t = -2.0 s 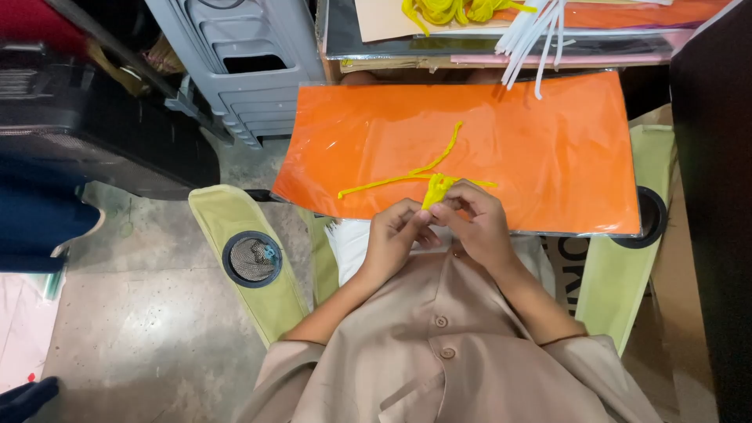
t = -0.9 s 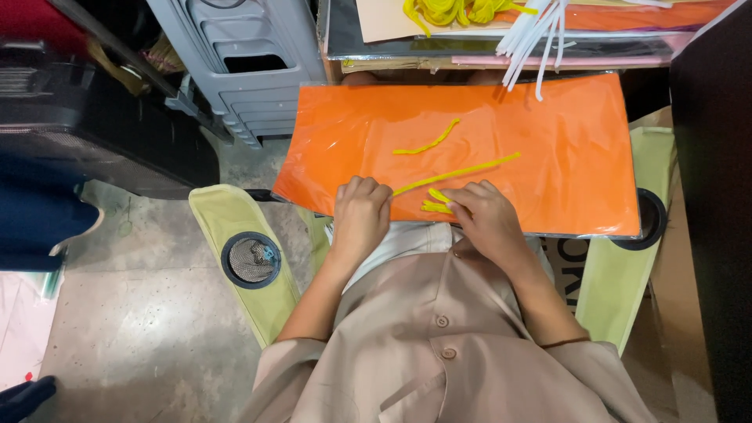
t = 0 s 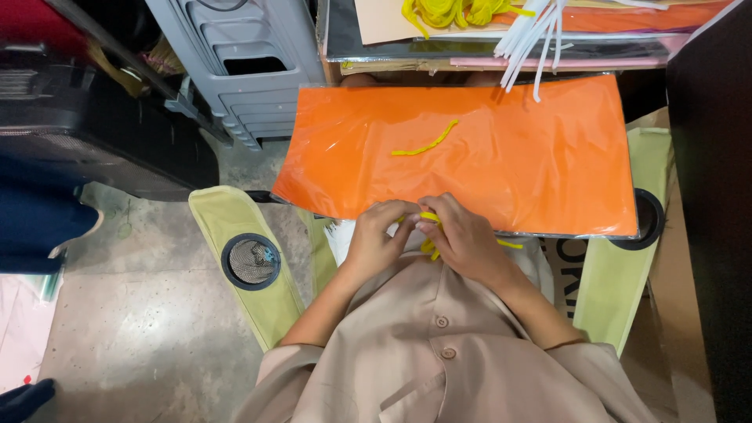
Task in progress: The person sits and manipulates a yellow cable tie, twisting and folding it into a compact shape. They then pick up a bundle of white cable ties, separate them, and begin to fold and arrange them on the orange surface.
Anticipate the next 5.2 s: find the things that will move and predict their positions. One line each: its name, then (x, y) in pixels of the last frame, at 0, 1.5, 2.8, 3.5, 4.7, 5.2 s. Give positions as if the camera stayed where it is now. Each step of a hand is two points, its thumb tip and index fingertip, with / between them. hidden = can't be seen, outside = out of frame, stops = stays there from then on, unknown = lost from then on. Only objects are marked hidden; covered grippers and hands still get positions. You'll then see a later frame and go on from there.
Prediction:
folded yellow pipe cleaner bundle: (430, 235) (443, 209) (420, 204) (428, 223) (439, 242) (446, 253)
long yellow pipe cleaner: (437, 223) (413, 200) (393, 213) (422, 219) (439, 213) (441, 210)
left hand: (415, 216)/(426, 214) (345, 206)/(348, 207) (308, 189)/(306, 180) (412, 203)/(420, 194) (450, 219)/(473, 215) (448, 214)/(472, 207)
right hand: (422, 223)/(421, 204) (450, 209)/(438, 199) (450, 223)/(436, 196) (436, 228)/(432, 228) (431, 224)/(420, 214) (439, 214)/(426, 239)

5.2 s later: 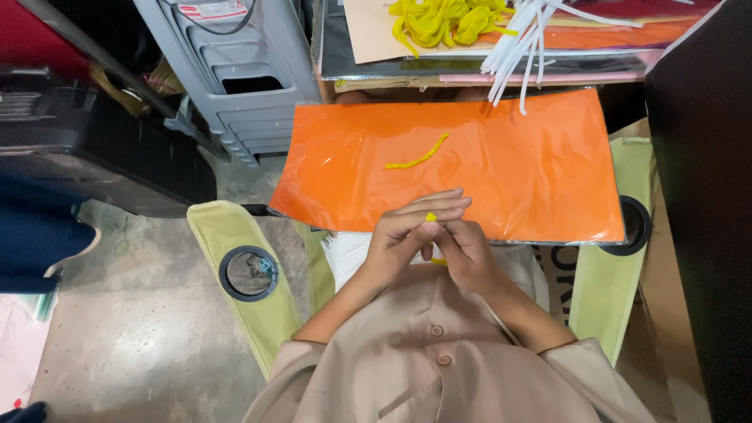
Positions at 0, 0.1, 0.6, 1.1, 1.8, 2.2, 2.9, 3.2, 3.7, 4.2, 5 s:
folded yellow pipe cleaner bundle: (438, 260) (441, 259) (410, 230) (403, 233) (404, 236) (405, 239) (403, 236) (415, 222) (424, 209) (424, 211) hidden
long yellow pipe cleaner: (431, 219) (434, 218) (397, 209) (388, 219) (374, 217) (355, 214) (337, 186) (388, 137) (427, 119) (472, 169) (501, 270)
left hand: (439, 222)/(461, 215) (443, 222)/(465, 212) (380, 186)/(409, 195) (320, 165)/(345, 173) (297, 168)/(322, 177) (269, 171)/(294, 176) (264, 143)/(296, 140) (398, 192)/(417, 156) (424, 191)/(443, 203) (420, 213)/(425, 234) (412, 233)/(420, 242)
right hand: (431, 223)/(419, 247) (432, 221)/(423, 248) (408, 236)/(415, 266) (408, 232)/(407, 256) (406, 231)/(408, 257) (406, 236)/(417, 260) (405, 237)/(407, 263) (417, 223)/(413, 258) (419, 219)/(417, 251) (438, 226)/(429, 210) (450, 230)/(446, 242)

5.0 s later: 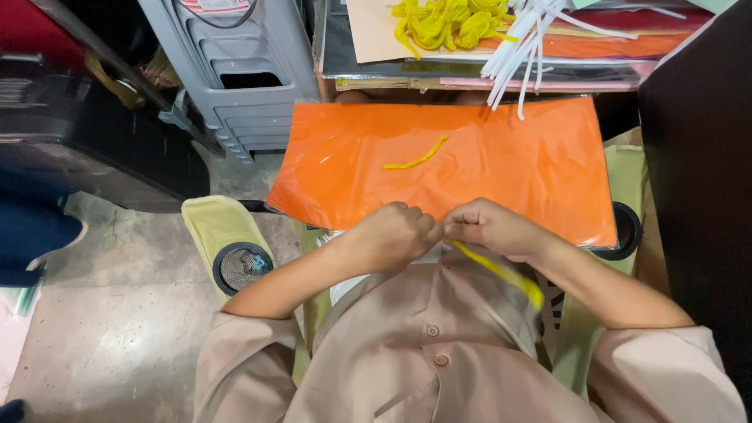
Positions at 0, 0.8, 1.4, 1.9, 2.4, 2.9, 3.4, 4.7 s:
folded yellow pipe cleaner bundle: hidden (418, 224) (421, 217) (419, 211) (421, 215) (423, 216) (431, 232) (420, 217)
long yellow pipe cleaner: (497, 270) (477, 193) (498, 243) (492, 202) (493, 204) (496, 207) (505, 236) (455, 199)
left hand: (410, 232)/(418, 241) (423, 228)/(426, 240) (428, 219)/(431, 232) (413, 215)/(416, 235) (417, 220)/(417, 242) (418, 221)/(420, 242) (426, 236)/(425, 257) (424, 219)/(422, 230)
right hand: (448, 230)/(443, 241) (432, 222)/(438, 228) (455, 210)/(456, 200) (496, 213)/(518, 198) (492, 233)/(515, 206) (490, 239)/(515, 216) (441, 235)/(437, 228) (435, 214)/(442, 216)

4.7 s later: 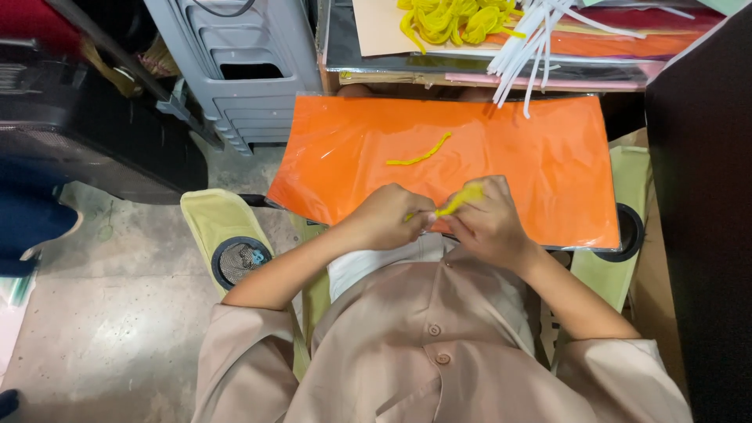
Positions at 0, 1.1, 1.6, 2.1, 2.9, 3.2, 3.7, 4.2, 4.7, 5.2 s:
folded yellow pipe cleaner bundle: (425, 215) (440, 221) (428, 204) (418, 190) (416, 186) (420, 188) (414, 193) (419, 192) (427, 187) (406, 211)
long yellow pipe cleaner: (462, 197) (511, 254) (483, 184) (405, 103) (368, 101) (384, 104) hidden hidden hidden hidden
left hand: (429, 218)/(427, 229) (432, 225)/(431, 249) (422, 217)/(423, 219) (422, 167)/(440, 164) (412, 164)/(426, 169) (417, 174)/(412, 183) (393, 179)/(401, 163) (415, 199)/(415, 200) (425, 200)/(427, 203) (419, 196)/(457, 179)
right hand: (441, 213)/(448, 215) (458, 217)/(453, 206) (444, 203)/(447, 209) (446, 184)/(440, 190) (416, 197)/(414, 230) (420, 201)/(416, 233) (417, 205)/(418, 232) (422, 203)/(421, 234) (425, 203)/(415, 235) (416, 225)/(423, 247)

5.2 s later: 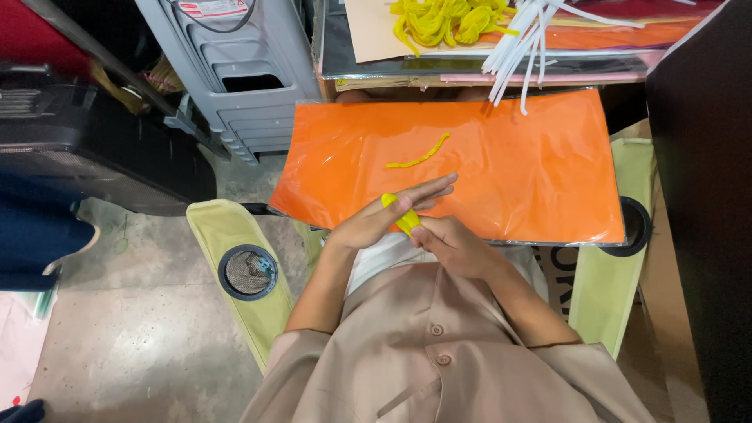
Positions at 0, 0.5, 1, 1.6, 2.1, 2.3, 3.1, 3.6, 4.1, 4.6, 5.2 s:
folded yellow pipe cleaner bundle: (402, 214) (388, 213) (385, 215) (424, 218) (433, 216) (433, 213) (438, 208) (436, 208) (446, 177) (444, 213) (443, 226)
left hand: (411, 199)/(450, 181) (425, 212)/(437, 157) (399, 199)/(399, 139) (431, 221)/(434, 229) (422, 216)/(423, 231) (421, 214)/(423, 231) (422, 215)/(431, 222) (427, 208)/(430, 222) (412, 190)/(425, 188) (427, 218)/(440, 217) (440, 224)/(439, 245)
right hand: (414, 227)/(422, 249) (412, 222)/(432, 242) (421, 211)/(422, 206) (463, 209)/(451, 213) (483, 222)/(497, 178) (478, 218)/(474, 195) (439, 196)/(451, 206) (444, 193)/(453, 213) (445, 190)/(453, 203) (439, 215)/(451, 235) (443, 230)/(445, 217)

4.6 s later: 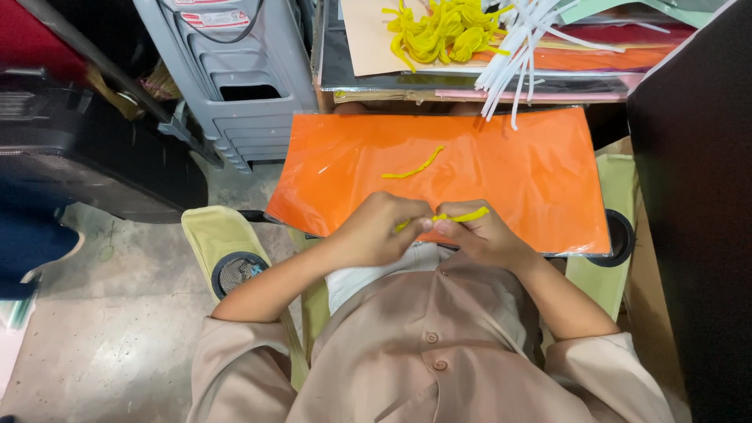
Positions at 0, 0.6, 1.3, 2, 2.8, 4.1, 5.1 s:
folded yellow pipe cleaner bundle: (439, 219) (440, 229) (458, 197) (423, 178) (438, 218) (435, 237) (432, 238)
left hand: (424, 223)/(436, 222) (437, 228)/(436, 248) (424, 209)/(432, 204) (417, 165)/(422, 159) (436, 229)/(436, 243) (427, 244)/(427, 260) (420, 247)/(424, 263)
right hand: (435, 220)/(446, 240) (439, 234)/(442, 221) (443, 198)/(439, 200) (424, 197)/(422, 194) (451, 211)/(451, 215) (451, 237)/(444, 228) (449, 225)/(442, 233)

